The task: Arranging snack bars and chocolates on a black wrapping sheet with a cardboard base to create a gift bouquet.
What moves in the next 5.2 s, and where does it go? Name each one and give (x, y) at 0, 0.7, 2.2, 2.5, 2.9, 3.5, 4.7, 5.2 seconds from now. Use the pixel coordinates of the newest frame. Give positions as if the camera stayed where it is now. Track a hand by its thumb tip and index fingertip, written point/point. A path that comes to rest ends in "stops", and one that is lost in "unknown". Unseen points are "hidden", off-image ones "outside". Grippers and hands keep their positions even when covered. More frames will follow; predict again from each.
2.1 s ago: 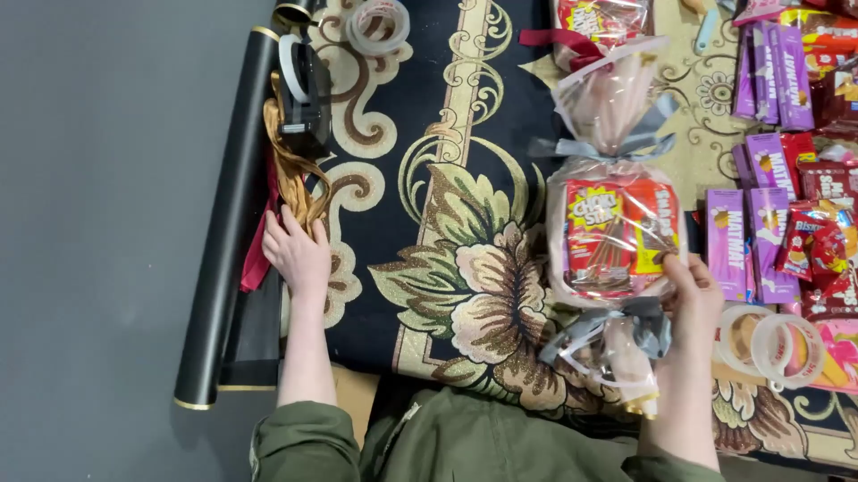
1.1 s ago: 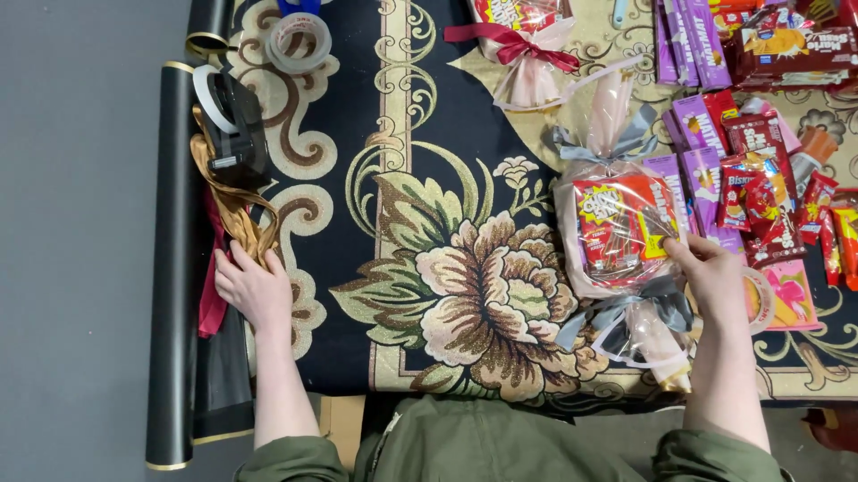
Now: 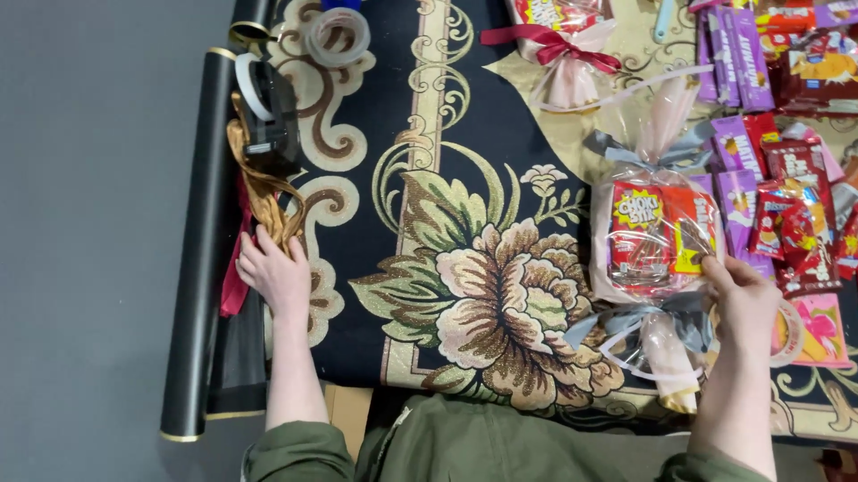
wrapped snack bundle with grey ribbons: (657, 234) (413, 239) (641, 241) (646, 240) (649, 239) (641, 249) hidden hidden
left hand: (290, 239)/(259, 229) (251, 239)/(235, 235) (286, 241)/(263, 222) stops
right hand: (704, 259)/(711, 257) (457, 246)/(465, 239) (663, 246)/(714, 228) (665, 242)/(715, 219) (667, 245)/(715, 224) (683, 250)/(712, 231) unknown

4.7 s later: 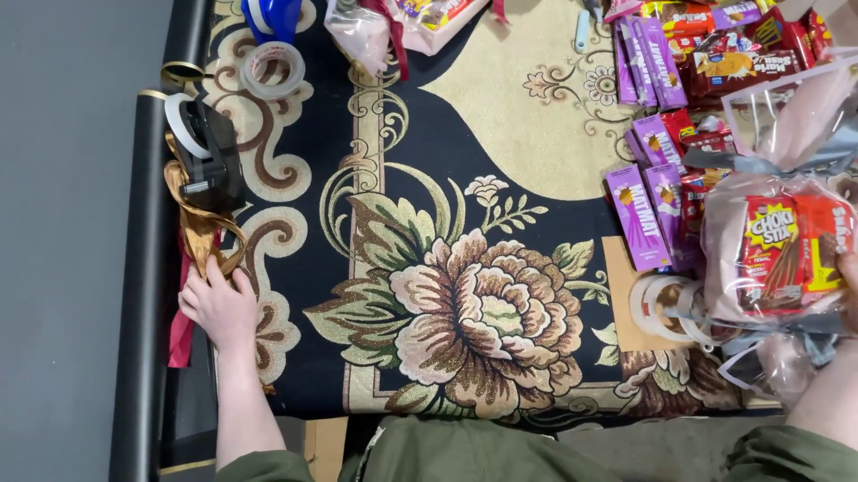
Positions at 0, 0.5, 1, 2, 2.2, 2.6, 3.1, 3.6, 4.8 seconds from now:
black gold-edged wrapping sheet: (143, 292) (143, 292) (143, 292) (143, 292) (143, 292) (143, 292) (143, 292) (92, 281) (372, 245)
left hand: (237, 276)/(212, 260) (235, 276)/(210, 261) (234, 278)/(210, 262) (234, 276)/(212, 263) (236, 277)/(211, 262) (221, 275)/(213, 274) (168, 294)/(115, 279) (41, 296)/(51, 291) (301, 235)/(297, 228)

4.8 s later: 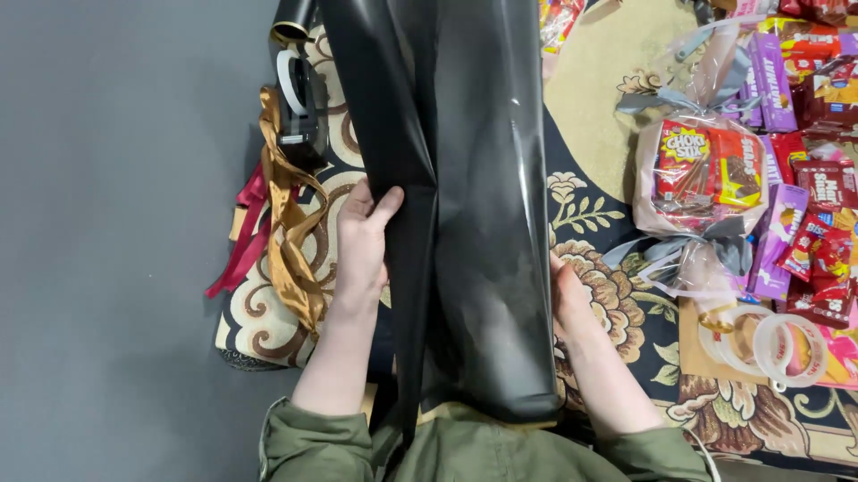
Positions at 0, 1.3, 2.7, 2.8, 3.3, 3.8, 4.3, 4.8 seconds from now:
black gold-edged wrapping sheet: (463, 208) (481, 244) (487, 237) stops
clear black-edged cellophane sheet: (483, 201) (491, 231) (510, 216) (512, 213) stops
gold satin ribbon: (290, 221) (290, 221) (290, 221) (269, 198) (231, 207) (302, 237) (362, 301) (701, 297)
dark red satin ribbon: (245, 234) (245, 234) (245, 234) (245, 234) (259, 214) (277, 211) stops
left hand: (402, 185)/(397, 178) (405, 241)/(401, 238) (310, 192)/(236, 175) (300, 200)/(266, 194) (233, 223)/(230, 218) (324, 271)/(329, 271) (447, 348)/(451, 345) (454, 232)/(428, 199)
right hand: (574, 259)/(514, 235) (581, 254)/(579, 247) (606, 266)/(595, 262) (606, 266)/(596, 262) (584, 267)/(592, 248) (571, 272)/(586, 250) (511, 349)/(561, 240) (749, 287)/(758, 277)

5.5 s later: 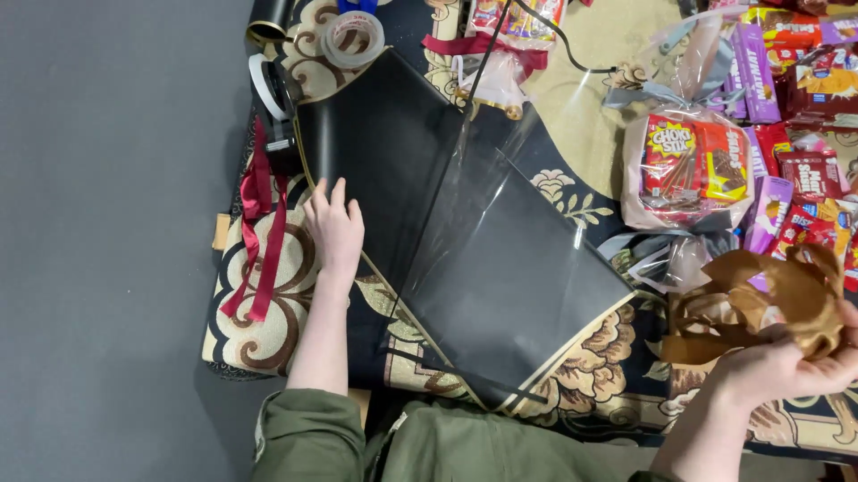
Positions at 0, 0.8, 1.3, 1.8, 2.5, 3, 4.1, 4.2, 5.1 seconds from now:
clear black-edged cellophane sheet: (503, 221) (503, 221) (503, 221) (503, 221) (503, 221) (503, 221) (521, 238) (521, 240) (509, 247)
gold satin ribbon: (764, 301) (533, 335) (493, 309) (475, 253) (482, 278) (430, 268) (227, 237) (227, 237) (225, 251)
black tape dispenser: (275, 110) (275, 110) (275, 110) (275, 110) (275, 110) (275, 110) (247, 120) stops
left hand: (365, 207)/(359, 182) (478, 315)/(493, 321) (506, 330)/(511, 345) (479, 292)/(490, 289) (279, 208)/(256, 204) (401, 256)/(402, 263) (287, 169)/(260, 155) (277, 168)/(254, 156) (271, 271)/(220, 256)
right hand: (794, 302)/(815, 296) (561, 302)/(535, 308) (497, 308)/(475, 266) (477, 288)/(484, 286) (486, 296)/(488, 304) (443, 291)/(443, 276) (481, 330)/(478, 287) (481, 330)/(479, 287) (462, 331)/(463, 287)

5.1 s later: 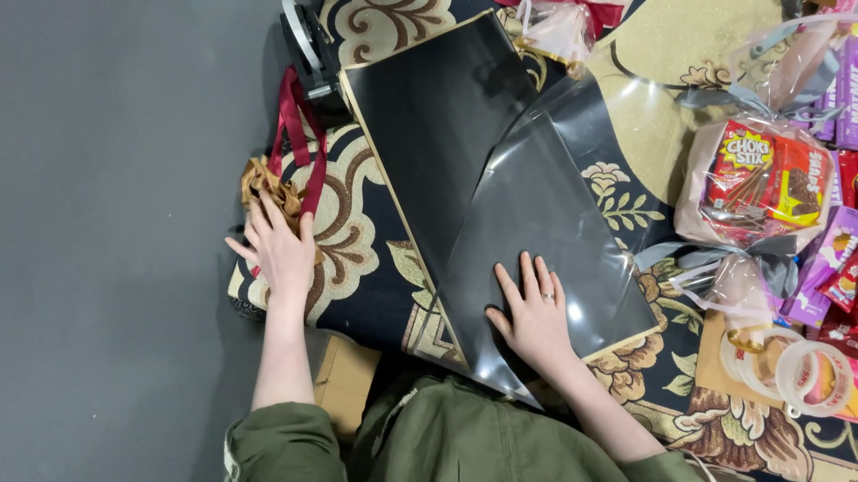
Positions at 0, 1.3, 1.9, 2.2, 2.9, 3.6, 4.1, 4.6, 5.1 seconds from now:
clear black-edged cellophane sheet: (556, 234) (575, 237) (570, 223) (576, 216) (549, 214) (545, 340) (559, 264) (402, 235) (179, 135)
left hand: (309, 219)/(262, 196) (521, 269)/(503, 234) (487, 260)/(508, 246) (511, 268)/(494, 216) (450, 170)/(444, 138) (381, 331)/(390, 334) (467, 256)/(472, 225) (350, 228)/(351, 201) (162, 200)/(148, 184)
right hand: (489, 311)/(498, 267) (551, 324)/(529, 311) (608, 250)/(628, 217) (601, 256)/(638, 212) (653, 225)/(688, 208) (724, 364)/(758, 364) (699, 203)/(745, 177) (484, 255)/(480, 244) (507, 267)/(502, 252)

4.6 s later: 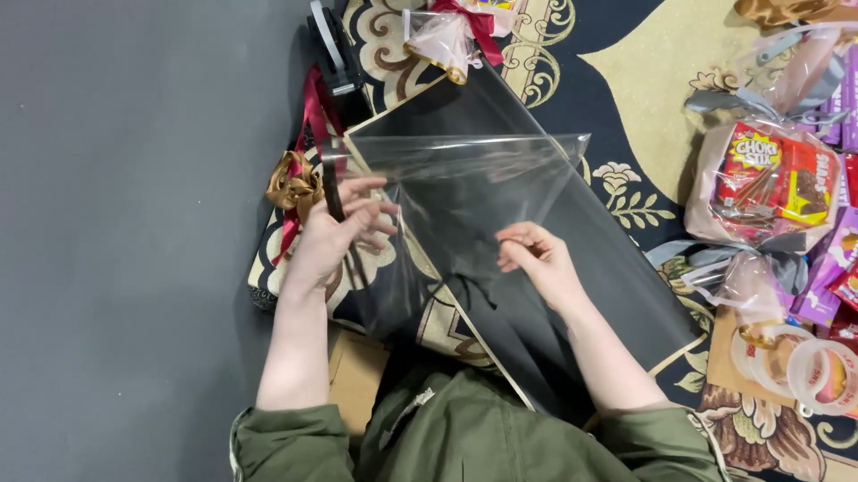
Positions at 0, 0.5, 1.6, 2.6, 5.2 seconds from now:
clear black-edged cellophane sheet: (436, 214) (228, 117) (321, 127) (748, 218) hidden
gold satin ribbon: (292, 185) (292, 185) hidden (314, 178) (317, 188)
left hand: (382, 210)/(382, 186) (203, 180)/(190, 165) (259, 163)/(263, 154) (345, 200)/(332, 170) (449, 239)/(434, 199)
right hand: (504, 245)/(501, 235) (526, 258)/(520, 243) (523, 274)/(522, 255) (741, 273)/(749, 269) outside

